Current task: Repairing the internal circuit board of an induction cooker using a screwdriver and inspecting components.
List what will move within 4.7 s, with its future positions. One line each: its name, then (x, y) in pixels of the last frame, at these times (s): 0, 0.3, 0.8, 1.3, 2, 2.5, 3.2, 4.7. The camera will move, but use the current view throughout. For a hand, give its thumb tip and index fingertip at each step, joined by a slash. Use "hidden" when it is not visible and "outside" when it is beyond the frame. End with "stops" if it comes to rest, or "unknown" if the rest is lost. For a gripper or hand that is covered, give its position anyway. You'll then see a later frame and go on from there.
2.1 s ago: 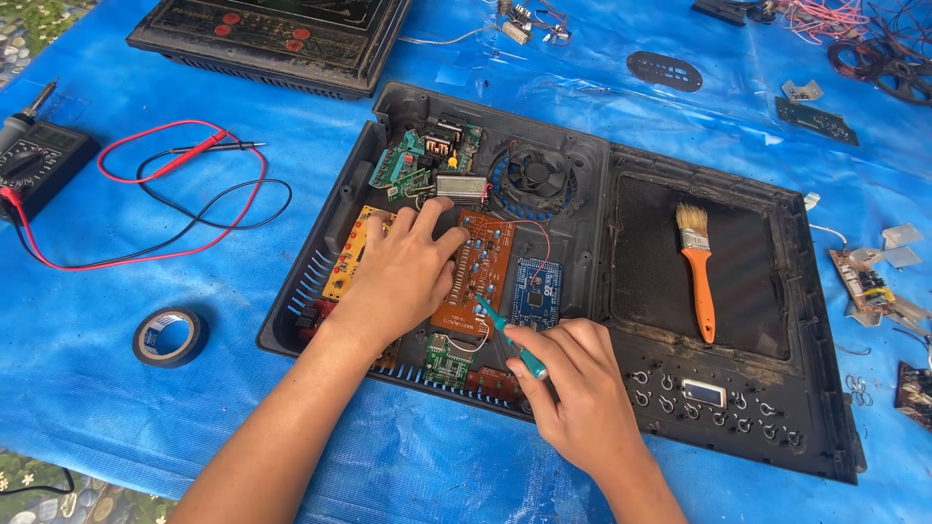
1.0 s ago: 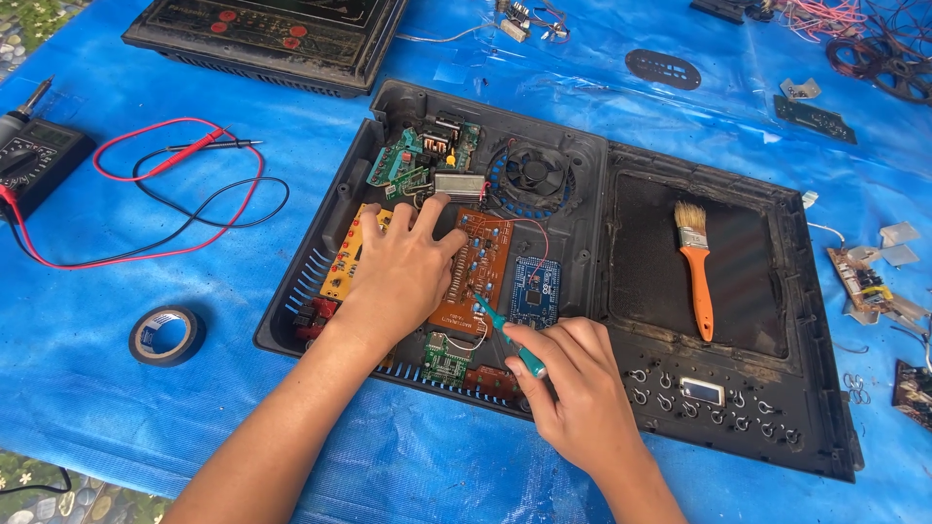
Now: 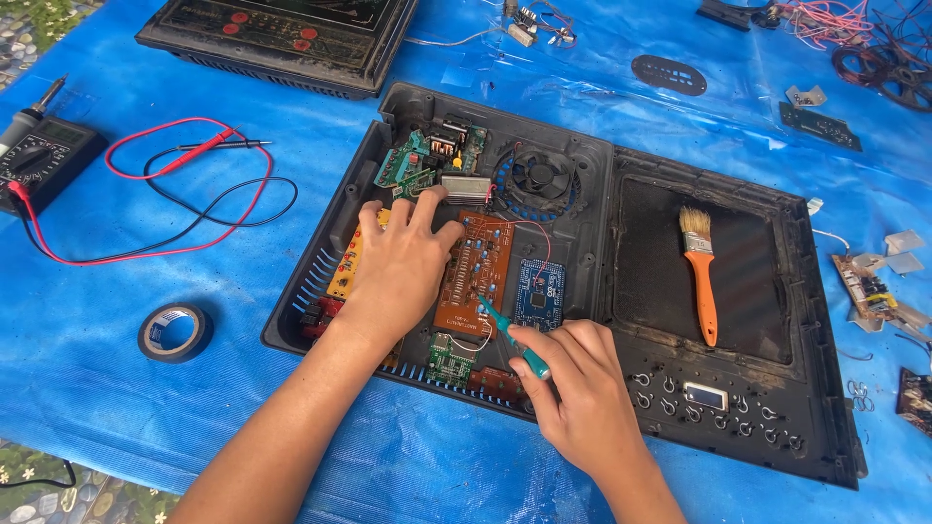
teal screwdriver: (513, 336) (514, 337) (512, 335) (518, 337) (547, 332) stops
left hand: (432, 257)/(450, 234) (430, 256)/(445, 251) (433, 259)/(448, 251) (442, 259)/(461, 232) (448, 262)/(467, 241) (450, 262)/(469, 239) (450, 265)/(474, 235) (451, 268)/(476, 241)
right hand: (514, 365)/(513, 333) (515, 365)/(514, 333) (515, 366)/(513, 334) (518, 365)/(518, 333) (551, 345)/(549, 326) (546, 349)/(542, 330) stops

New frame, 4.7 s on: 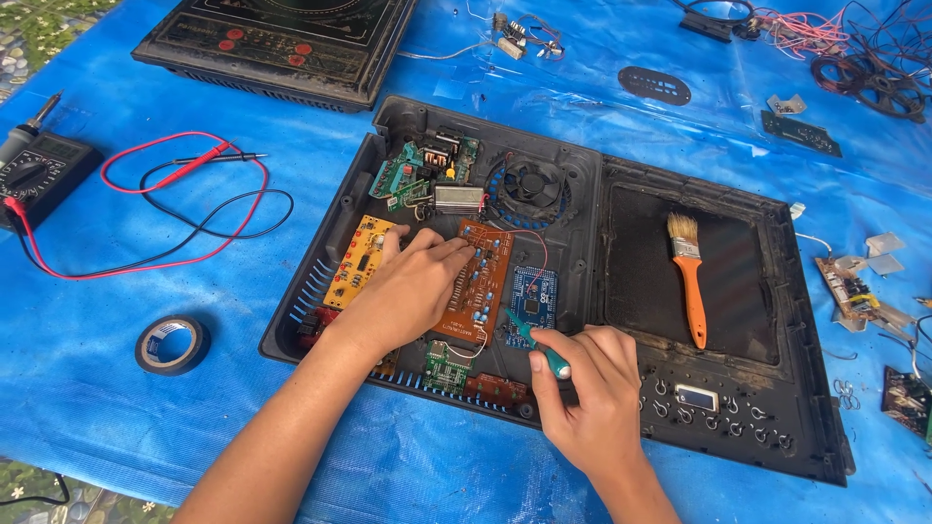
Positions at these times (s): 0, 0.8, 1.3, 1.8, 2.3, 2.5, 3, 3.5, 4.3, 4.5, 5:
teal screwdriver: (534, 341) (534, 341) (541, 336) (539, 337) (539, 338) (539, 338) (541, 336) (540, 338) (539, 339) (540, 339) (547, 290)
left hand: (445, 276)/(469, 250) (443, 276)/(466, 247) (429, 255)/(457, 212) (417, 272)/(425, 203) (413, 301)/(431, 215) (415, 298)/(434, 218) (415, 296)/(430, 215) (451, 311)/(464, 224) stops
right hand: (538, 356)/(533, 338) (535, 357)/(533, 336) (544, 352)/(542, 332) (541, 353)/(537, 334) (539, 355)/(536, 334) (539, 352)/(536, 333) (542, 350)/(539, 331) (542, 353)/(538, 334) (540, 353)/(537, 334) (541, 352)/(538, 333) (554, 312)/(548, 286)

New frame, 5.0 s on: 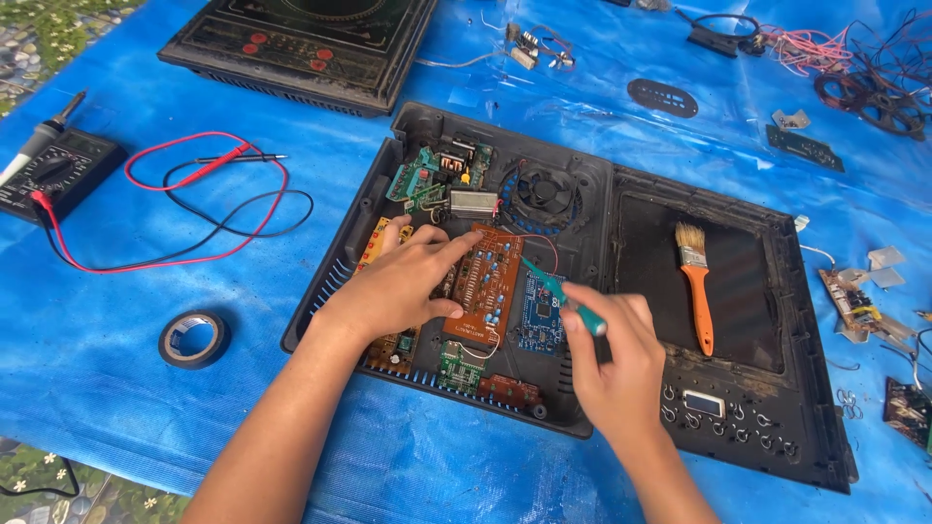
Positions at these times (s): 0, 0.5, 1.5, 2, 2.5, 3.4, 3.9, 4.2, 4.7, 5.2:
teal screwdriver: (562, 295) (532, 222) (519, 206) (535, 214) (617, 302) (570, 337) stops
left hand: (458, 317)/(480, 233) (460, 316)/(471, 241) (462, 313)/(469, 241) (461, 316)/(470, 243) (457, 314)/(478, 233) (417, 190)/(416, 187) (407, 188)/(389, 221) (436, 259)/(436, 194) (425, 303)/(438, 215) (425, 301)/(444, 222)
right hand: (568, 317)/(563, 291) (540, 217)/(532, 212) (520, 194)/(519, 194) (547, 211)/(538, 203) (645, 326)/(639, 302) (575, 372)/(580, 344) stops

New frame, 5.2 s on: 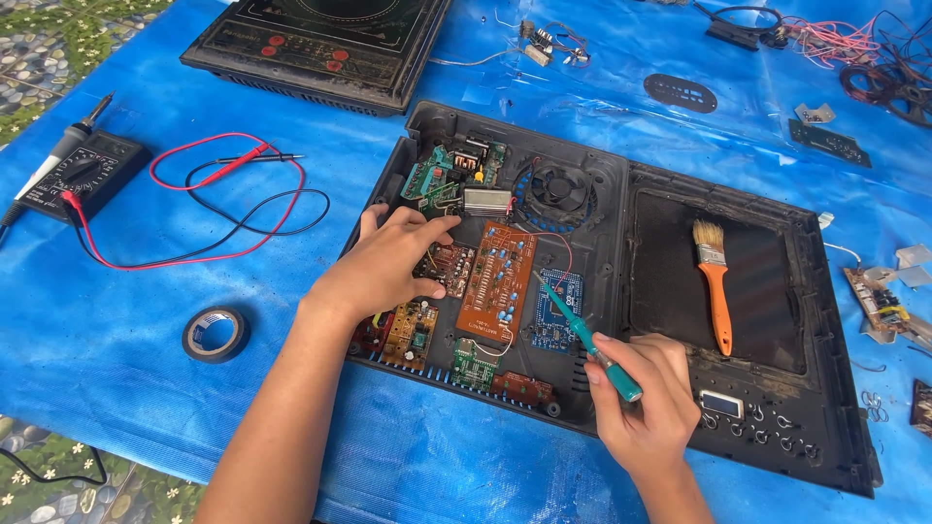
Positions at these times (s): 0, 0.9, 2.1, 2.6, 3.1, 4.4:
left hand: (440, 298)/(459, 219) (439, 293)/(456, 214) (414, 180)/(414, 197) (394, 179)/(381, 210) (399, 186)/(386, 208) (380, 233)/(378, 235)

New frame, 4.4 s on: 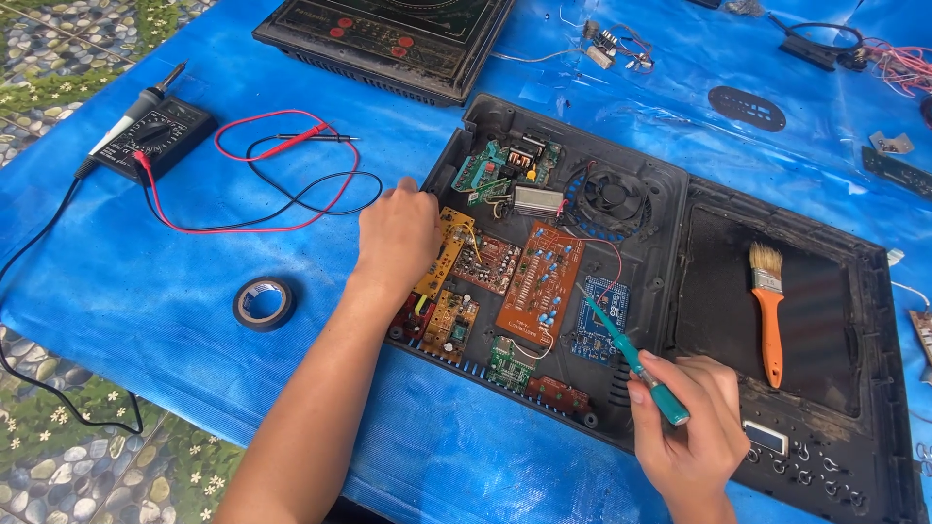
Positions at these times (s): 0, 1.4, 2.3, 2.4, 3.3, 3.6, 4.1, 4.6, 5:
teal screwdriver: (631, 354) (676, 358) (670, 374) (671, 378) (677, 383) (682, 377) (680, 375) (664, 373) (656, 388)
left hand: (426, 223)/(424, 224) (478, 194)/(462, 206) (498, 207)/(475, 219) (499, 207)/(476, 220) (500, 207)/(479, 220) (501, 206)/(482, 220) (503, 208)/(490, 223) (526, 230)/(513, 240) (556, 257)/(542, 266)
right hand: (636, 380)/(644, 359) (674, 373)/(683, 354) (669, 378)/(679, 361) (671, 382)/(682, 363) (675, 382)/(686, 365) (674, 371)/(679, 358) (661, 361)/(676, 345) (648, 365)/(671, 352) (633, 375)/(663, 362)

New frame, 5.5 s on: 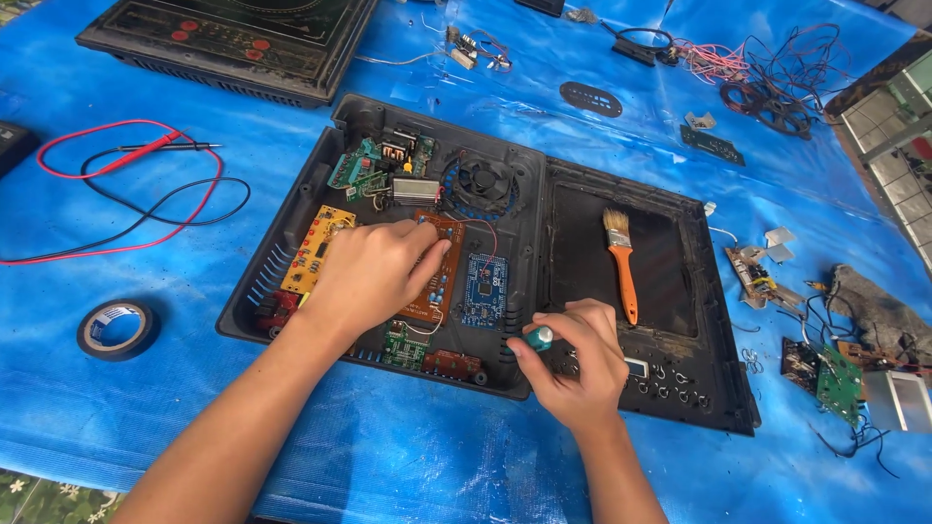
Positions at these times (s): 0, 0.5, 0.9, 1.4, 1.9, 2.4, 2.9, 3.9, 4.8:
left hand: (442, 243)/(415, 258) (440, 243)/(412, 258) (444, 244)/(417, 258) (448, 248)/(420, 263) (447, 249)/(437, 260) (445, 243)/(435, 257) (444, 244)/(434, 256) (446, 243)/(436, 255) (442, 239)/(430, 250)
right hand: (511, 343)/(535, 321) (510, 345)/(532, 322) (511, 343)/(532, 321) (524, 327)/(545, 306) stops

